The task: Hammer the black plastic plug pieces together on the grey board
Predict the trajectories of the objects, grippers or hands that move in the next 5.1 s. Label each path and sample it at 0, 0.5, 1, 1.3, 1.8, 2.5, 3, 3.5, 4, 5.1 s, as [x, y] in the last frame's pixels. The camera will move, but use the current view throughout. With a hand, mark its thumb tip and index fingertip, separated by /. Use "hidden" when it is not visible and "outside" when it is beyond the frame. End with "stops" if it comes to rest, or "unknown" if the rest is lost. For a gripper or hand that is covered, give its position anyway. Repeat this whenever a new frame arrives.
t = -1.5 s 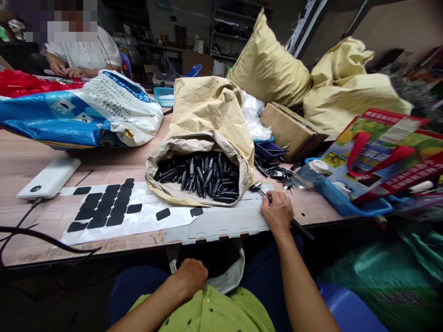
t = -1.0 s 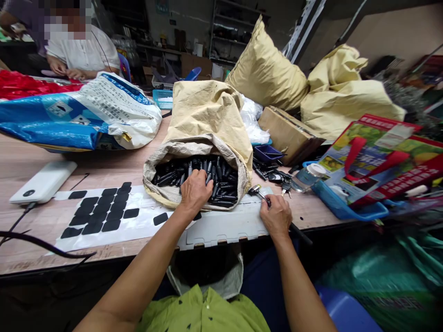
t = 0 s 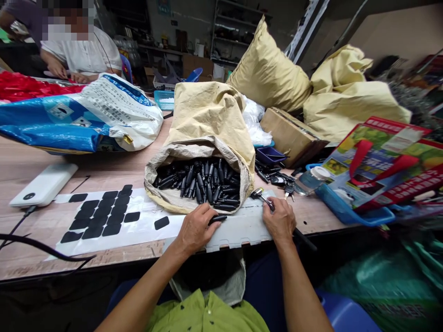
small hammer with black handle: [279, 215] [278, 215] [244, 234] [240, 232] [281, 217] [277, 216] [277, 216] [278, 216] [277, 217] [280, 219]
black plastic plug piece: [217, 219] [216, 218] [214, 218] [213, 218] [216, 219] [219, 218] [218, 220] [223, 279] hidden hidden
left hand: [219, 221]/[218, 218] [218, 221]/[218, 217] [218, 221]/[219, 216] [218, 221]/[217, 219] [218, 222]/[216, 219] [219, 218]/[217, 221] [220, 220]/[217, 222] [218, 282]/[217, 282] [222, 235]/[221, 241] [213, 220]/[210, 217]
right hand: [267, 204]/[268, 200] [271, 206]/[268, 202] [241, 224]/[234, 215] [234, 225]/[227, 216] [270, 203]/[268, 199] [266, 204]/[267, 199] [266, 204]/[266, 199] [266, 204]/[266, 200] [266, 204]/[266, 200] [270, 204]/[268, 197]

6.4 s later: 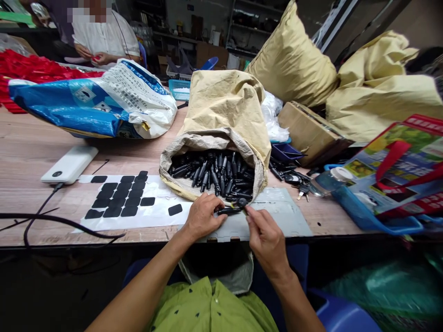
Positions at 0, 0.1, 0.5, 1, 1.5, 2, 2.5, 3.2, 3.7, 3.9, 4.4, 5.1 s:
small hammer with black handle: [260, 226] [271, 222] [291, 221] stops
left hand: [223, 215]/[222, 211] [222, 216]/[222, 210] [227, 215]/[223, 210] [222, 202]/[215, 216] [223, 203]/[217, 216] [226, 210]/[224, 209] [225, 211]/[225, 205] [219, 212]/[219, 217] [224, 212]/[225, 215] [225, 214]/[228, 207] [217, 211]/[225, 209] [220, 215]/[228, 212]
right hand: [251, 218]/[244, 204] [262, 213]/[257, 201] [279, 211]/[274, 205] [276, 211]/[272, 204] [244, 216]/[241, 202] [229, 213]/[224, 204] [230, 197]/[233, 209] [221, 204]/[227, 214] [226, 208]/[222, 202] [227, 209]/[225, 203] [224, 206]/[223, 206] [225, 212]/[223, 208]

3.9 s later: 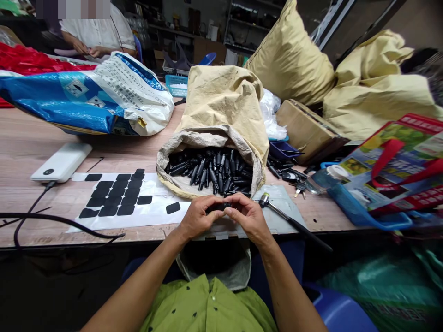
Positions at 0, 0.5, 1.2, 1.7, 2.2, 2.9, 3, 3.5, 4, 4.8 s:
black plastic plug piece: [221, 207] [220, 207] [222, 210] [224, 211] [225, 213] [225, 241] [228, 247] hidden hidden hidden
black plastic plug piece: hidden hidden hidden hidden hidden hidden hidden [217, 185] [213, 193] [223, 211]
left hand: [225, 212]/[227, 204] [217, 209]/[225, 206] [220, 212]/[227, 209] [226, 213]/[228, 209] [223, 211]/[224, 212] [217, 242]/[234, 232] [214, 242]/[236, 232] [206, 193]/[209, 190] [215, 193]/[213, 186] [225, 213]/[224, 208]
right hand: [227, 207]/[224, 201] [224, 203]/[223, 204] [225, 209]/[223, 205] [227, 215]/[228, 205] [227, 214]/[226, 218] [231, 246]/[233, 253] [232, 256]/[234, 260] [214, 183]/[219, 184] [215, 194]/[212, 201] [279, 214]/[278, 212]

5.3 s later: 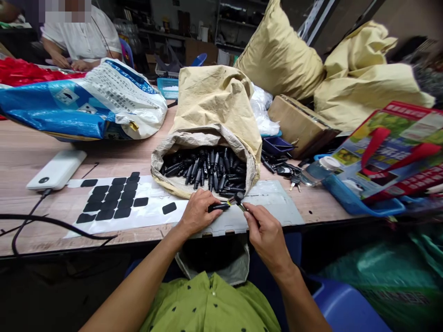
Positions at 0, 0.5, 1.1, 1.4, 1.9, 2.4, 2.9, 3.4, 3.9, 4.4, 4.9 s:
small hammer with black handle: [259, 224] [245, 225] [286, 214] stops
black plastic plug piece: [219, 207] [215, 207] [219, 203] [221, 207] [222, 210] [221, 205] [223, 207] [223, 207] [222, 209] [218, 255] hidden
left hand: [221, 210]/[221, 205] [221, 210]/[220, 207] [218, 204]/[222, 201] [220, 207]/[223, 204] [222, 212]/[225, 208] [215, 211]/[219, 212] [215, 208]/[220, 205] [215, 209]/[219, 207] [215, 210]/[218, 211] [203, 238]/[213, 221] [196, 213]/[201, 212]
right hand: [248, 213]/[241, 205] [236, 213]/[229, 205] [278, 201]/[274, 193] [236, 210]/[235, 197] [226, 210]/[226, 213] [222, 206]/[224, 217] [218, 211]/[221, 208] [221, 205]/[221, 210] [220, 206]/[223, 216] [226, 263]/[229, 262] [222, 249]/[220, 247]

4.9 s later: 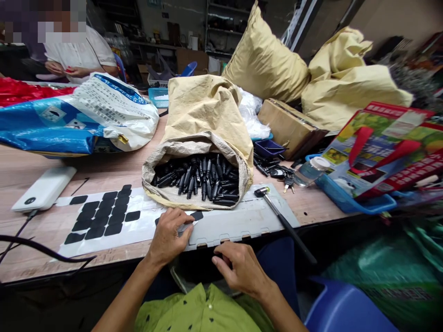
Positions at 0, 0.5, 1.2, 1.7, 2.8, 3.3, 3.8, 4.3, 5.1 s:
left hand: [190, 223]/[194, 221] [191, 224]/[194, 222] [169, 221]/[163, 233] [168, 219]/[163, 232] [167, 219]/[163, 231] [170, 220]/[164, 232] [199, 194]/[216, 187] [214, 190]/[221, 189] [210, 216]/[213, 213]
right hand: [217, 259]/[215, 257] [247, 188]/[268, 159] [238, 214]/[239, 220] [237, 215]/[238, 220] [234, 215]/[236, 220] [237, 213]/[239, 219] [239, 212]/[240, 219] [241, 212]/[241, 219] [225, 220]/[224, 213]

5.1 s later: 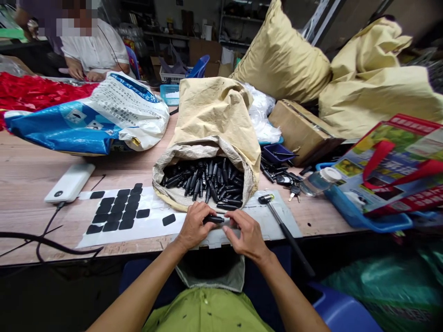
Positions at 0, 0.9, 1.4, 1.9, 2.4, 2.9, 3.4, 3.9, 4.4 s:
left hand: [213, 220]/[216, 217] [213, 220]/[222, 214] [216, 220]/[217, 218] [216, 222]/[218, 220] [215, 219]/[220, 220] [214, 216]/[218, 225] [214, 217]/[211, 230] [215, 218]/[218, 220] [214, 216]/[213, 227]
right hand: [227, 226]/[226, 219] [215, 222]/[216, 219] [218, 224]/[218, 220] [219, 221]/[218, 222] [216, 226]/[219, 225] [218, 225]/[222, 225] [216, 226]/[217, 224] [220, 220]/[217, 223] [216, 228]/[217, 221]

